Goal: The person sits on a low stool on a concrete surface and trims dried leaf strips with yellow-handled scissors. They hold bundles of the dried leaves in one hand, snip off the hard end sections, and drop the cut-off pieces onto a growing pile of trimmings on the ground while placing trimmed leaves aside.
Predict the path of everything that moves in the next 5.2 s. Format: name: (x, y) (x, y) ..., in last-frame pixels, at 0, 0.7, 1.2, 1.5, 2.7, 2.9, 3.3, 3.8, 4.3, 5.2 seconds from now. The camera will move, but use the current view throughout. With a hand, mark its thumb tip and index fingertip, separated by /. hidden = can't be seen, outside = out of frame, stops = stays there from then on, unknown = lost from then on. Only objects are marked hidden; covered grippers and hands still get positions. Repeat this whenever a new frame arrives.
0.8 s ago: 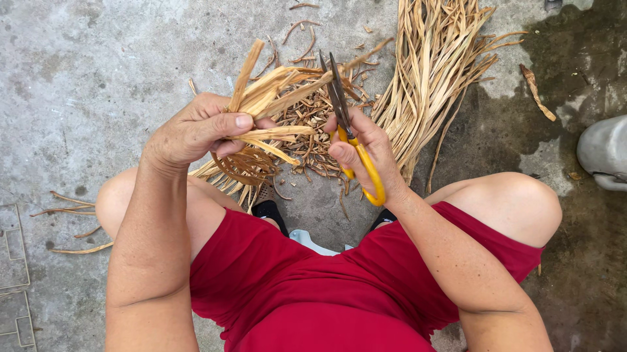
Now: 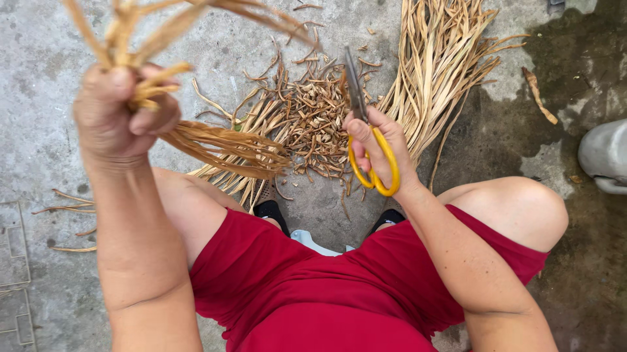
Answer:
yellow-handled scissors: (364, 132) (340, 123) (344, 119) (352, 117) (531, 104) (547, 110) (586, 146) (613, 149) (623, 146) (555, 159)
bundle of dried leaf strips: (157, 103) (220, 136) (222, 143) (194, 135) (402, 121) (385, 122) (333, 55) (416, 102) hidden hidden
left hand: (133, 76)/(167, 86) (194, 134)/(225, 140) (197, 159)/(228, 169) (171, 129)/(200, 136) (370, 176)/(382, 156) (355, 162)/(364, 154) (385, 24)/(383, 33) (429, 105)/(415, 100) (404, 163)/(388, 133) (302, 120)/(298, 114)
right hand: (344, 129)/(340, 133) (347, 128)/(317, 122) (348, 116)/(327, 128) (349, 109)/(334, 122) (537, 53)/(541, 63) (582, 65)/(576, 75) (594, 88)/(582, 93) (609, 106)/(610, 104) (604, 119)/(612, 114) (564, 119)/(548, 123)

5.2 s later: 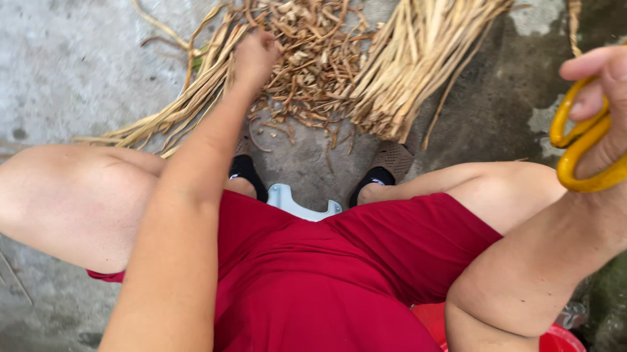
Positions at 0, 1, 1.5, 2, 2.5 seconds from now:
yellow-handled scissors: (591, 132) (550, 72) (539, 64) (518, 42) (465, 21)
bundle of untrimmed dried leaf strips: hidden (209, 71) (215, 72) (148, 45) outside
left hand: (280, 46)/(275, 37) (227, 75)/(213, 67) (224, 80)/(207, 66) (170, 39)/(166, 34) outside
right hand: (624, 80)/(597, 82) (523, 44)/(544, 13) (497, 46)/(529, 5) (473, 20)/outside (425, 11)/outside

